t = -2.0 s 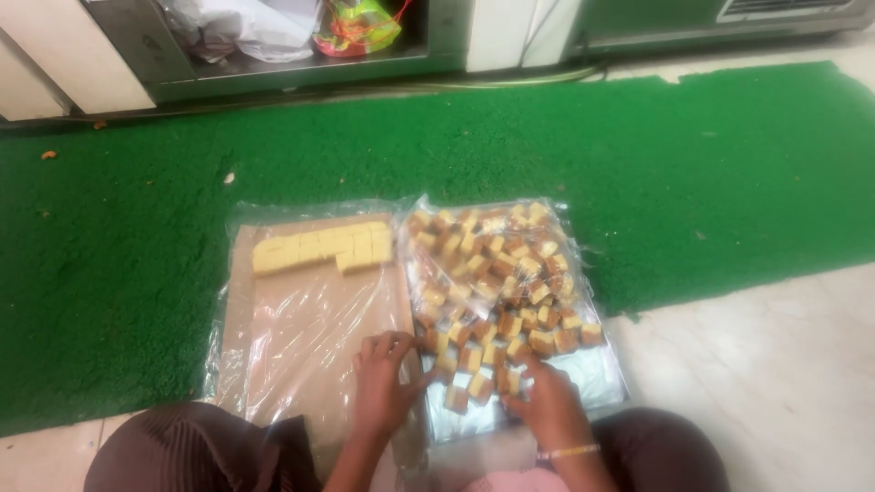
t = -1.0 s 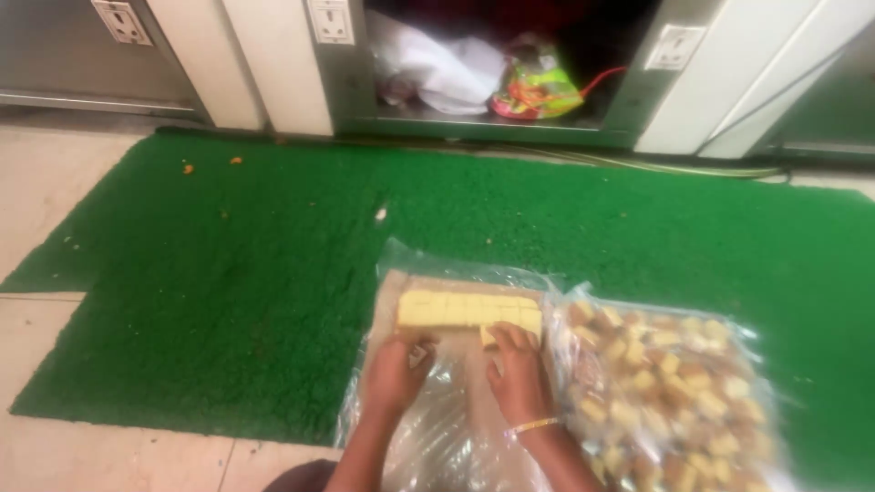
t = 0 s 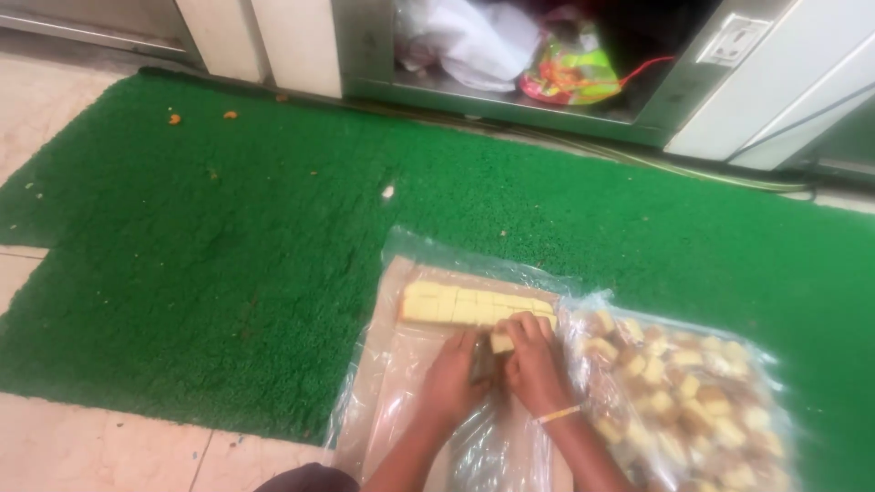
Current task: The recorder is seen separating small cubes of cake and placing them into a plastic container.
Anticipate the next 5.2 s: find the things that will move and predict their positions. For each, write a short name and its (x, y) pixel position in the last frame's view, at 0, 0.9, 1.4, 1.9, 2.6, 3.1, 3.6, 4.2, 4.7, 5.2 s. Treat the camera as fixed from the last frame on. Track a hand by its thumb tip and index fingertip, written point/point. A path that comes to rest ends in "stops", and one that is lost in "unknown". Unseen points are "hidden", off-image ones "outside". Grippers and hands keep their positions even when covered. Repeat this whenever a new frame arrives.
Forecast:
yellow cake cube with brown crust: (500, 342) (499, 344) (506, 356) (515, 365) (508, 390) outside outside outside outside outside
left hand: (488, 383)/(483, 331) (498, 362)/(486, 340) (475, 365)/(483, 337) (468, 370)/(493, 356) (515, 409)/(500, 360) (614, 470)/(609, 446) outside outside outside outside
right hand: (519, 358)/(499, 331) (506, 380)/(510, 363) (521, 374)/(524, 361) (503, 366)/(523, 357) (509, 403)/(524, 373) outside outside outside outside outside

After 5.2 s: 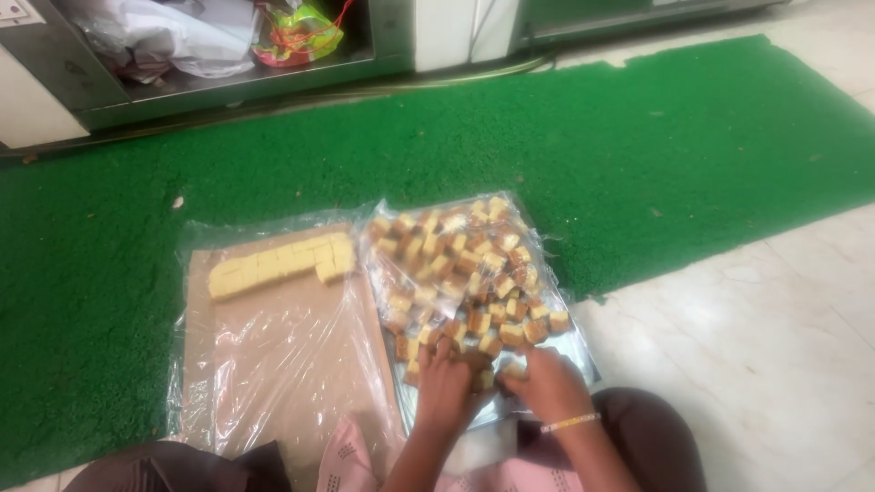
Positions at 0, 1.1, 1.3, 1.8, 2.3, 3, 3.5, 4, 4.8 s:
left hand: (494, 393)/(487, 374) (483, 394)/(489, 365) (483, 393)/(488, 363) (483, 389)/(487, 355) (487, 395)/(483, 353) (409, 366)/(404, 357) (489, 396)/(489, 365) (493, 396)/(479, 359) (485, 387)/(475, 353)
right hand: (501, 378)/(519, 365) (507, 387)/(509, 356) (506, 387)/(508, 349) (498, 380)/(513, 359) (501, 385)/(504, 356) (504, 385)/(506, 342) (507, 372)/(506, 359) (498, 386)/(503, 363) (512, 388)/(507, 354)

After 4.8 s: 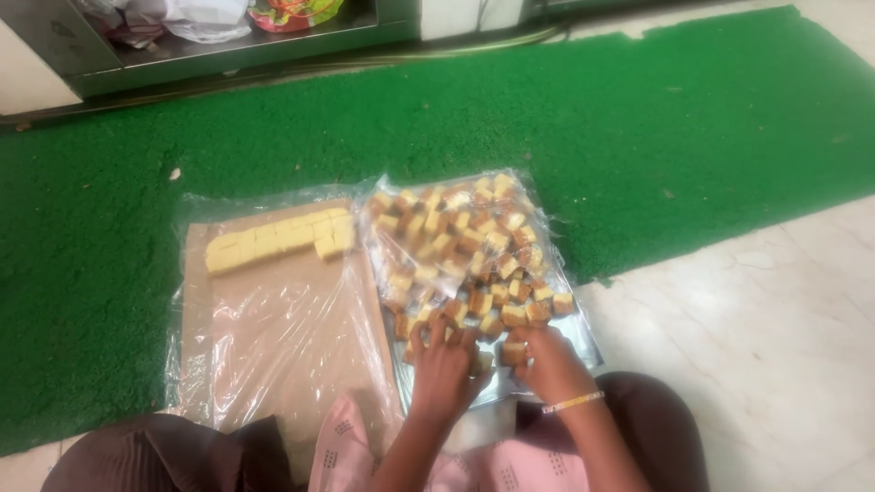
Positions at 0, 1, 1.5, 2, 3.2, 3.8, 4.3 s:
left hand: (488, 369)/(479, 335) (482, 368)/(471, 338) (485, 384)/(487, 363) (451, 346)/(446, 322) (270, 290)/(273, 266) (302, 300)/(289, 258) (323, 286)/(319, 269)
right hand: (515, 371)/(511, 336) (511, 367)/(505, 337) (506, 367)/(513, 347) (505, 359)/(510, 328) (324, 258)/(305, 241) (326, 259)/(306, 240) (343, 264)/(317, 245)

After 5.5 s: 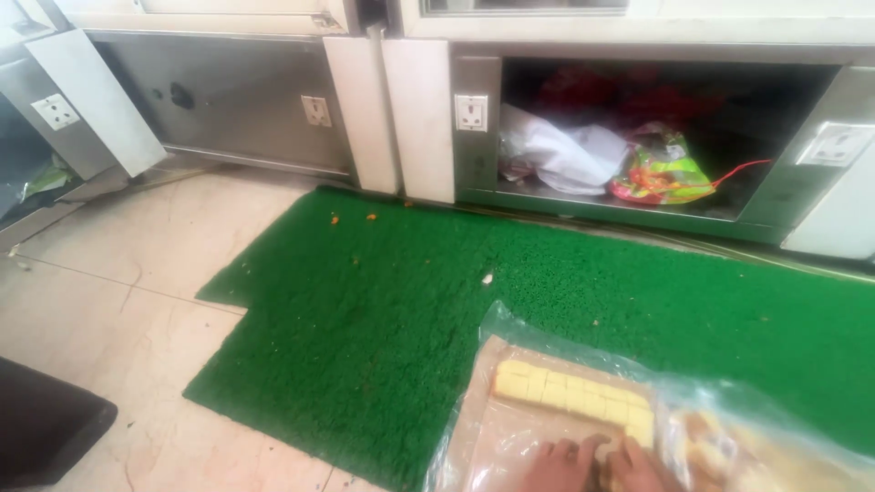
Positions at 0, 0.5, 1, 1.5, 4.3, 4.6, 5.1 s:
yellow cake cube with brown crust: (608, 452) outside outside outside outside outside outside
left hand: (591, 471)/(599, 439) outside/(630, 471) outside outside outside outside outside
right hand: (619, 472)/(608, 458) outside/(638, 469) outside outside outside outside outside

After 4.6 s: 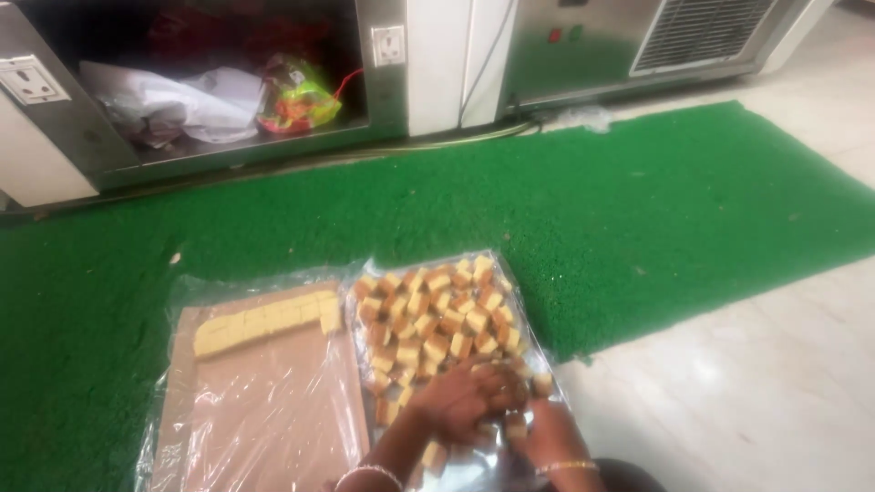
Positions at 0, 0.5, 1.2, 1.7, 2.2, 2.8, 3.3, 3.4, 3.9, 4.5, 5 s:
yellow cake cube with brown crust: (331, 323) (331, 323) (331, 323) (331, 323) (331, 323) (322, 324) (310, 317) stops
left hand: (513, 448)/(526, 403) (494, 442)/(502, 418) (496, 452)/(501, 416) (490, 457)/(496, 420) (466, 415)/(457, 395) (277, 360)/(278, 344) (301, 363)/(302, 338) (308, 363)/(305, 336) (323, 359)/(314, 330) stops
right hand: (512, 441)/(518, 417) (511, 422)/(525, 411) (511, 435)/(521, 420) (513, 436)/(517, 415) (501, 393)/(506, 391) (312, 329)/(319, 315) (312, 331)/(325, 315) (327, 327)/(329, 311) (329, 324)/(335, 318) (307, 327)/(339, 316) (305, 325)/(340, 311)

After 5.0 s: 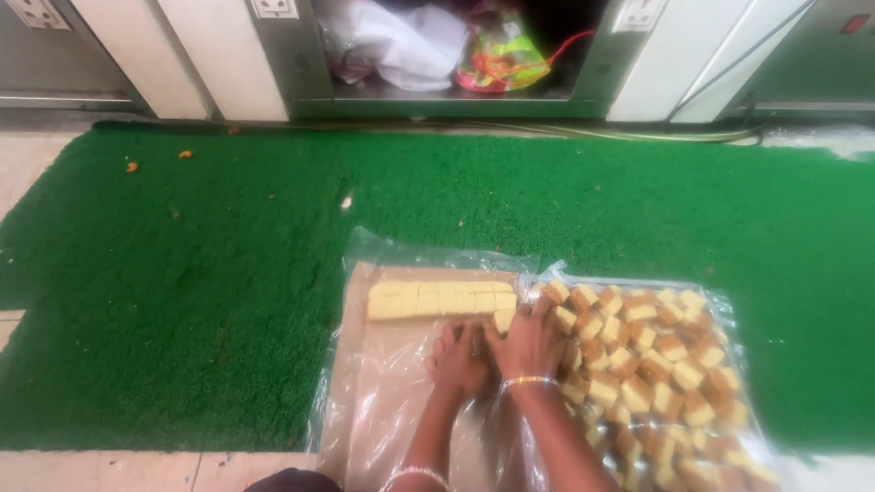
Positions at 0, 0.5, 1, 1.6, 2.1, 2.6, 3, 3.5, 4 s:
yellow cake cube with brown crust: (503, 320) (497, 324) (487, 333) (482, 335) (577, 359) outside outside outside outside
left hand: (482, 361)/(482, 327) (486, 351)/(483, 325) (477, 347)/(474, 327) (476, 346)/(473, 328) (507, 345)/(519, 326) (715, 456)/(721, 444) outside outside outside
right hand: (488, 324)/(527, 318) (490, 335)/(521, 317) (488, 347)/(497, 336) (487, 346)/(483, 334) (563, 376)/(568, 343) outside/(778, 466) outside outside outside

